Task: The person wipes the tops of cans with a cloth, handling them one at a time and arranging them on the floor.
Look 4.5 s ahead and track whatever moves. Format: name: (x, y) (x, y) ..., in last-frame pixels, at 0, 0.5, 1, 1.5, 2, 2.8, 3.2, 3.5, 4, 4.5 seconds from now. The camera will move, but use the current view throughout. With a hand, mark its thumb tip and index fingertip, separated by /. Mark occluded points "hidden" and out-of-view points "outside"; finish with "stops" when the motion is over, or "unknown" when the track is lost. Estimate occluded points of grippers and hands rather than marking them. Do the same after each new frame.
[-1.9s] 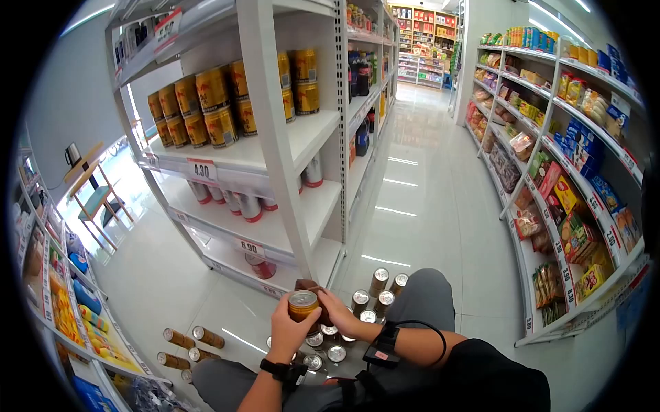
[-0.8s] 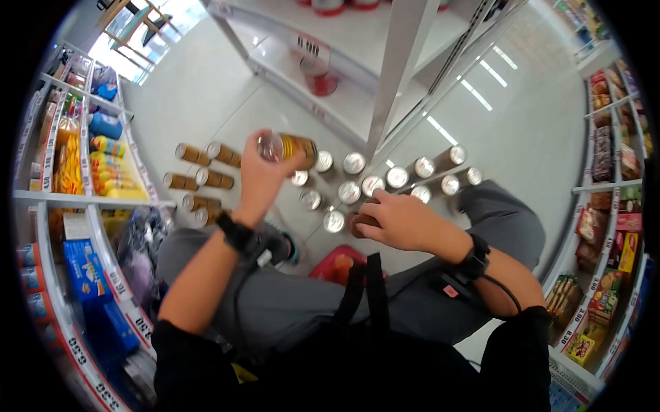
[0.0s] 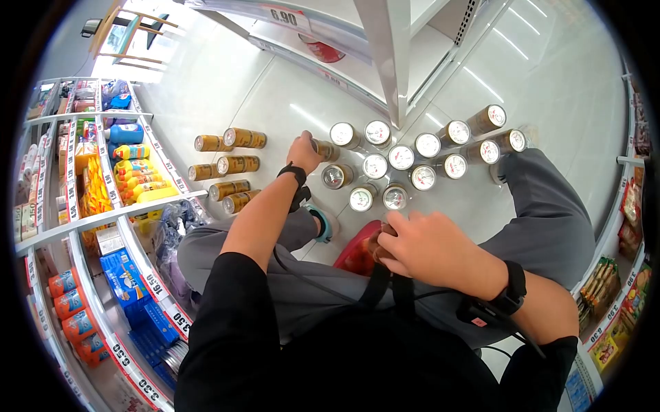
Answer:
brown cloth: (383, 243) (375, 242) (369, 231) (371, 213) (365, 233) (335, 176) (381, 114) (374, 115) (363, 98) (344, 129)
gold drink can: (236, 137) (236, 137) (236, 137) (236, 137) (266, 145) (252, 143) (328, 168) (337, 155) (353, 177) (338, 179)
gold drink can: (256, 140) (256, 140) (255, 140) (255, 139) (285, 148) (283, 161) stops
left hand: (323, 154)/(309, 135) (328, 153)/(312, 135) (247, 120)/(238, 117) (243, 134)/(232, 127) (278, 147)/(265, 137) (268, 167)/(257, 126) (313, 196)/(292, 117) (301, 134)/(341, 114) (337, 157)/(354, 128) (334, 168)/(338, 124)
right hand: (388, 258)/(399, 244) (383, 258)/(390, 242) (380, 246)/(383, 229) (377, 227)/(383, 211) (368, 243)/(375, 228) (356, 188)/(360, 154) (389, 157)/(397, 101) (375, 126)/(377, 102) (385, 115)/(378, 99) (358, 169)/(356, 120)

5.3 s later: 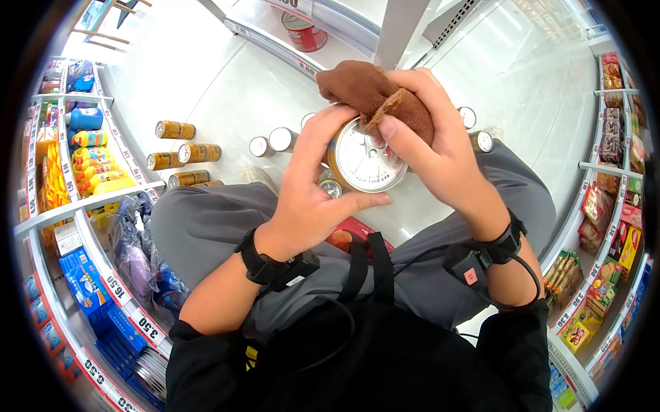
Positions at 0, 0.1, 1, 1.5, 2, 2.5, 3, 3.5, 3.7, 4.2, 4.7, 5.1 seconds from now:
brown cloth: (374, 98) (376, 101) (388, 126) (392, 100) (397, 115) (385, 125) (432, 98) (440, 104) (371, 138) (399, 125) (400, 140) (381, 138)
gold drink can: (364, 156) (365, 154) (353, 153) (354, 136) (348, 133) (346, 142) (360, 149) (365, 154) (342, 171) (280, 126) (257, 116) (270, 118)
left hand: (382, 201)/(340, 103) (382, 197)/(354, 113) (370, 178)/(350, 110) (368, 166)/(351, 98) (359, 161)/(338, 91) (355, 171)/(348, 107) (375, 192)/(347, 101) (383, 193)/(359, 111) (380, 197)/(357, 122) (301, 133)/(259, 100) (268, 117)/(251, 104) (277, 121)/(263, 106)
right hand: (385, 120)/(383, 78) (381, 128)/(380, 80) (371, 158)/(384, 100) (372, 110)/(394, 84) (378, 132)/(395, 101) (363, 144)/(394, 98) (409, 89)/(444, 68) (417, 115)/(464, 80) (368, 180)/(392, 150) (394, 139)/(402, 122) (397, 155)/(403, 143) (382, 157)/(387, 139)

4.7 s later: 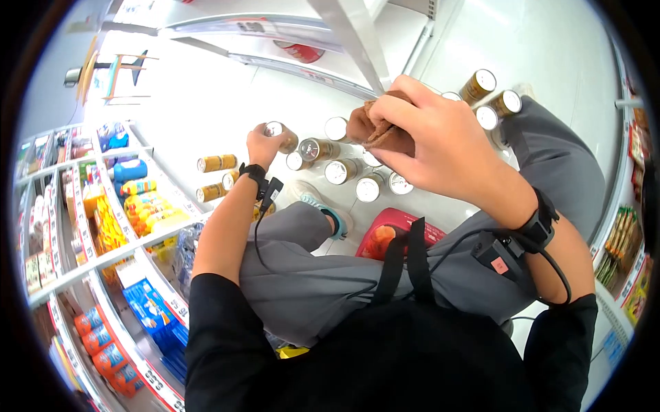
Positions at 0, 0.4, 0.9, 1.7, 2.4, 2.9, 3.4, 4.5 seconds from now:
brown cloth: (379, 126) (372, 128) (357, 137) (352, 144) (352, 110) (357, 80) (362, 135) (351, 102)
gold drink can: (279, 136) (296, 132) stops
gold drink can: (297, 161) (297, 161) (297, 161) (297, 159) (248, 131) (272, 135) (282, 138) (328, 162)
left hand: (288, 134)/(271, 126) (302, 135)/(285, 124) (306, 140)/(290, 127) (307, 169)/(294, 152) (268, 158)/(251, 118) (259, 167)/(288, 113) (248, 145)/(314, 107) (384, 223)/(313, 113)
right hand: (384, 142)/(382, 128) (381, 146)/(377, 128) (366, 148)/(366, 138) (362, 156)/(360, 147) (356, 120)/(362, 86) (353, 89)/(374, 59) (343, 155)/(362, 123) (358, 103)/(363, 85)

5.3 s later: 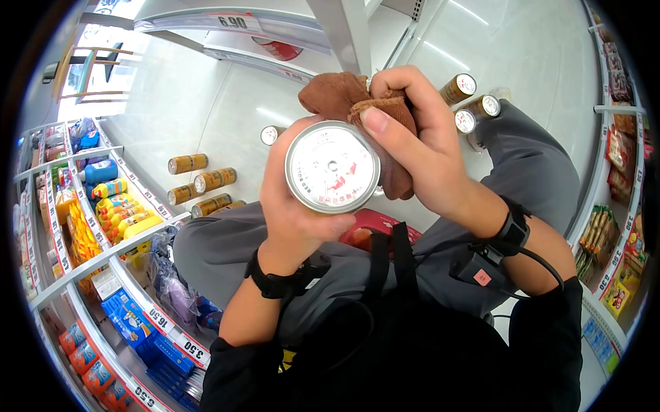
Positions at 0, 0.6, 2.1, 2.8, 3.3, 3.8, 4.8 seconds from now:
brown cloth: (361, 113) (345, 124) (361, 154) (336, 172) (340, 170) (340, 168) (340, 163)
gold drink can: (332, 167) (337, 166) (260, 131) (254, 138) stops
left hand: (362, 216)/(310, 115) (361, 177)/(320, 129) (268, 129)/(249, 132) (224, 125)/(209, 129) (176, 202)/(177, 206) (146, 189)/(151, 187) (195, 237)/(196, 246)
right hand: (366, 115)/(367, 95) (345, 141)/(337, 121) (368, 168)/(370, 157) (352, 177)/(352, 166) (341, 170)/(340, 154) unknown

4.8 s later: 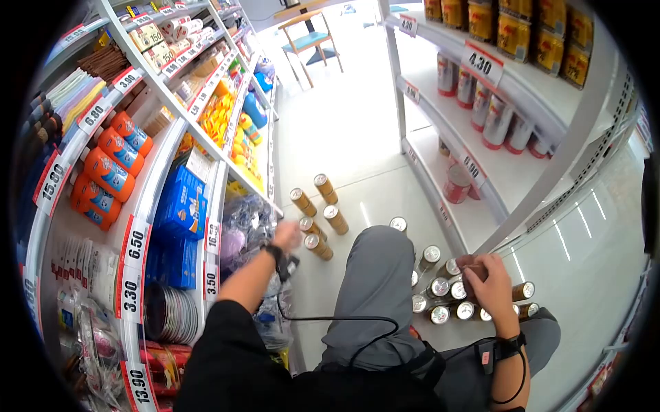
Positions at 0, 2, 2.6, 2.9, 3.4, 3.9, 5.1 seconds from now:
brown cloth: (472, 274) (445, 353) (448, 347) (442, 343) (444, 355) (445, 356) (445, 350)
left hand: (300, 238)/(295, 242) (322, 288)/(318, 285) (327, 253)/(314, 250) stops
right hand: (466, 272)/(473, 265) (437, 350)/(440, 334) (457, 333)/(447, 329) (438, 337)/(440, 326) (456, 339)/(444, 332) (463, 349)/(458, 343) (466, 348)/(459, 342)

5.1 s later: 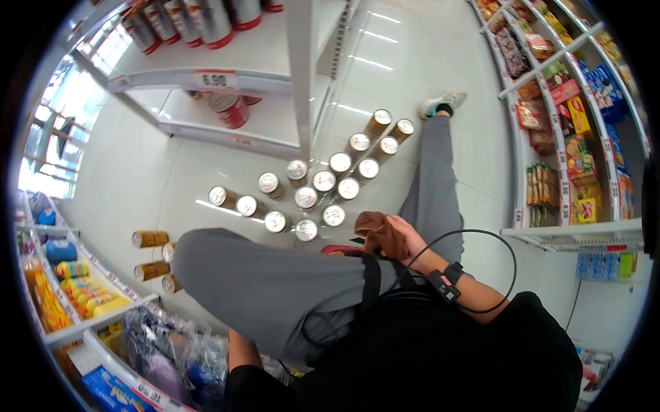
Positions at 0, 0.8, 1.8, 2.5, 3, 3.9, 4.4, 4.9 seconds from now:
brown cloth: (381, 234) (414, 165) (318, 153) (292, 173) (302, 160) (297, 184) (304, 177) (322, 146)
gold drink can: hidden (255, 272) (320, 189) (296, 201) (297, 190) (298, 199) (299, 203) (294, 187)
right hand: (395, 213)/(384, 214) (426, 147)/(418, 138) (314, 146)/(312, 142) (321, 183)/(318, 170) (315, 164)/(317, 156) (308, 206)/(305, 192) (307, 182)/(308, 174) (319, 122)/(318, 125)

